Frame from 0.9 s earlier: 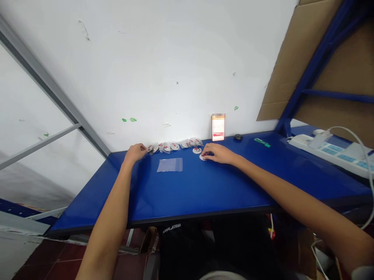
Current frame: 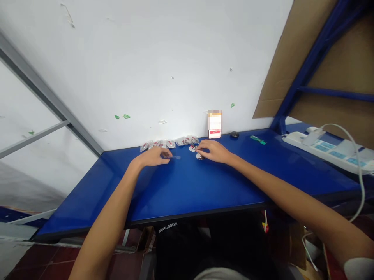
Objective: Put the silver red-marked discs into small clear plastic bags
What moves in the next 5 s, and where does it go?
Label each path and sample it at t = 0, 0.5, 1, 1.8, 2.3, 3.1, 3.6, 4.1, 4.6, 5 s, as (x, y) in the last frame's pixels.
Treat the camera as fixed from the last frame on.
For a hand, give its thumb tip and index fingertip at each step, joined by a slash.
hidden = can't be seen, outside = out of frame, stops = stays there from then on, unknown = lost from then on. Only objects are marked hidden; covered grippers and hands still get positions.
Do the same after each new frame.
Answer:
small clear plastic bag: (172, 158) (188, 158) (199, 163) (196, 155) (192, 158) (196, 150) (205, 141) (199, 145) (196, 150) (200, 149)
silver red-marked disc: (193, 149) hidden hidden hidden hidden hidden (193, 147) (185, 142) (190, 149) (201, 150)
left hand: (171, 162)/(173, 158) (190, 157)/(188, 159) (192, 153)/(190, 154) (194, 154)/(192, 154) (195, 160)/(192, 160) (189, 147)/(188, 158) (192, 148)/(193, 146) (185, 140)/(181, 142) (192, 148)/(190, 148) (194, 147)/(195, 147)
right hand: (198, 151)/(196, 153) (193, 149)/(193, 151) (193, 153)/(191, 142) (193, 162)/(187, 144) (192, 165)/(184, 149) (197, 158)/(195, 149) (206, 152)/(204, 143) (202, 155)/(201, 144) (198, 159)/(196, 147) (195, 158)/(195, 150)

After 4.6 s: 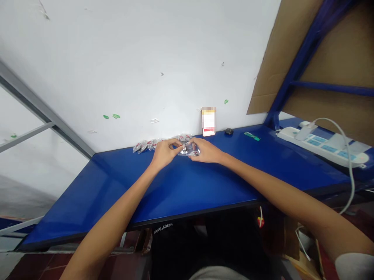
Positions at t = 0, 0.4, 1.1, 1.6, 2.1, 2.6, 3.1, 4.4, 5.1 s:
small clear plastic bag: (188, 149) (192, 148) (190, 151) (190, 151) (186, 149) (181, 149) (179, 149) (187, 148) (196, 140)
silver red-marked disc: (183, 149) (194, 149) (192, 151) (192, 153) (187, 151) (182, 150) (179, 149) (192, 148) (199, 141)
left hand: (185, 147)/(183, 148) (187, 146)/(188, 146) (190, 149)/(185, 148) (191, 148)/(185, 149) (193, 148)/(189, 146) (180, 143)/(180, 147) (178, 143)/(176, 148) (183, 142)/(187, 143) (194, 156)/(196, 158)
right hand: (191, 158)/(189, 146) (188, 158)/(188, 149) (188, 159)/(186, 150) (188, 156)/(189, 152) (192, 139)/(192, 141) (205, 119)/(217, 111) (203, 121)/(215, 115) (191, 156)/(189, 143) (196, 148)/(196, 141)

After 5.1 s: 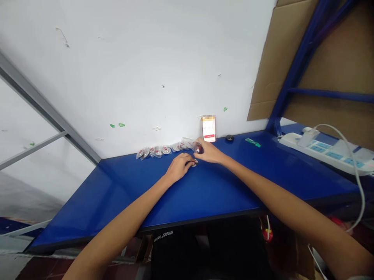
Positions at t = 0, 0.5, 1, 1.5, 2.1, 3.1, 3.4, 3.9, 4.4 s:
small clear plastic bag: (196, 147) (188, 150) (189, 155) (191, 157) (188, 157) (188, 152) (183, 157) (185, 161) (184, 161)
silver red-marked disc: (199, 148) (197, 153) (198, 157) (197, 159) (195, 156) hidden hidden hidden hidden
silver red-marked disc: (194, 163) (176, 147) (183, 154) (190, 158) (189, 156) (193, 153) (185, 159) stops
left hand: (194, 162)/(197, 164) (176, 145)/(176, 145) (181, 157)/(184, 158) (186, 160)/(188, 160) (185, 157)/(186, 156) (187, 154)/(185, 152) (183, 150)/(183, 150) (181, 152)/(185, 152) (187, 156)/(183, 150)
right hand: (196, 155)/(196, 148) (196, 159)/(194, 149) (195, 164)/(191, 154) (192, 167)/(189, 156) (192, 165)/(188, 152) (185, 160)/(187, 146) (185, 153)/(186, 152) (188, 151)/(187, 150) (186, 154)/(186, 154)

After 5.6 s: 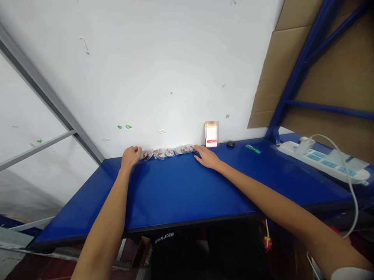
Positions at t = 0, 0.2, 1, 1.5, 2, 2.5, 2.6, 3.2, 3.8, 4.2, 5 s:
small clear plastic bag: (188, 149) (188, 149) (194, 153) (195, 154) (196, 145) (189, 154) (186, 158) (156, 167) (160, 167) stops
silver red-marked disc: hidden hidden (194, 154) (190, 162) (196, 169) (197, 171) (197, 171) (197, 170) (197, 167) (200, 168) (211, 160)
silver red-marked disc: hidden hidden hidden hidden (196, 172) (197, 172) (197, 172) (197, 172) (197, 172) (199, 170) (206, 165)
left hand: (141, 148)/(141, 155) (144, 146)/(144, 152) (186, 152)/(186, 152) (190, 159)/(190, 157) (199, 172)/(201, 165) (184, 150)/(183, 151) (183, 151)/(182, 151) (162, 157)/(163, 156) (181, 160)/(180, 159) (198, 170)/(194, 166) (205, 174)/(207, 170)
right hand: (196, 155)/(193, 148) (195, 157)/(192, 150) (195, 149)/(191, 149) (196, 145)/(192, 146) (200, 143)/(200, 140) (191, 153)/(194, 154) (189, 159)/(190, 159) (194, 171)/(195, 170) (197, 165)/(199, 162) (199, 165)/(201, 162) (212, 163)/(212, 159)

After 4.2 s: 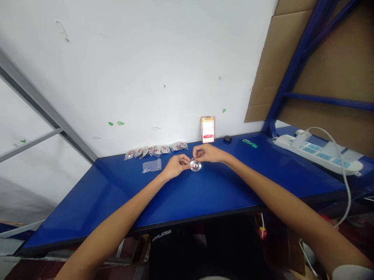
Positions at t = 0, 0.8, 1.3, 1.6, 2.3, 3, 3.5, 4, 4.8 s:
silver red-marked disc: (196, 164) (208, 156) (213, 152) stops
silver red-marked disc: (195, 166) (203, 162) (209, 156) stops
small clear plastic bag: (181, 146) (181, 146) (181, 146) (181, 146) (181, 143) (181, 152) (179, 151) (159, 143) (155, 149)
silver red-marked disc: hidden hidden hidden hidden hidden (185, 156) (181, 181) stops
silver red-marked disc: hidden hidden hidden hidden hidden (186, 158) (183, 165) (187, 158) (199, 160)
left hand: (194, 166)/(190, 163) (202, 171)/(204, 166) (201, 160)/(202, 152) (182, 149)/(184, 146) (184, 143)/(185, 144) (183, 146)/(182, 147) (181, 144)/(179, 147) (157, 138)/(159, 140) (152, 142)/(155, 142)
right hand: (195, 161)/(197, 158) (208, 159)/(209, 155) (210, 150)/(212, 149) (207, 150)/(208, 150) (198, 149)/(196, 149) (183, 155)/(185, 154) (181, 168)/(180, 163) (193, 157)/(190, 159) (185, 189)/(178, 183)

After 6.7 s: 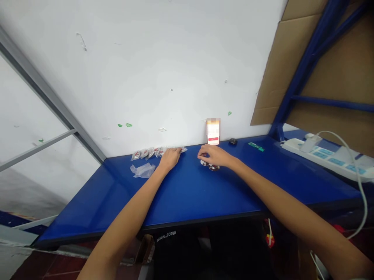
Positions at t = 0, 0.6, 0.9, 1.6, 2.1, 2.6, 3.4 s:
small clear plastic bag: (181, 150) (191, 145) (183, 142) (152, 164) hidden hidden hidden
silver red-marked disc: hidden (193, 148) (195, 153) (204, 146) (218, 131) (215, 132) (221, 132)
left hand: (181, 154)/(182, 150) (186, 144)/(189, 145) (172, 136)/(177, 137) (160, 154)/(150, 162) (167, 148)/(164, 155) stops
right hand: (200, 157)/(200, 159) (188, 154)/(186, 152) (190, 153)/(188, 155) (202, 145)/(199, 146) (215, 130)/(214, 125) (213, 132)/(212, 121) (218, 132)/(217, 124)

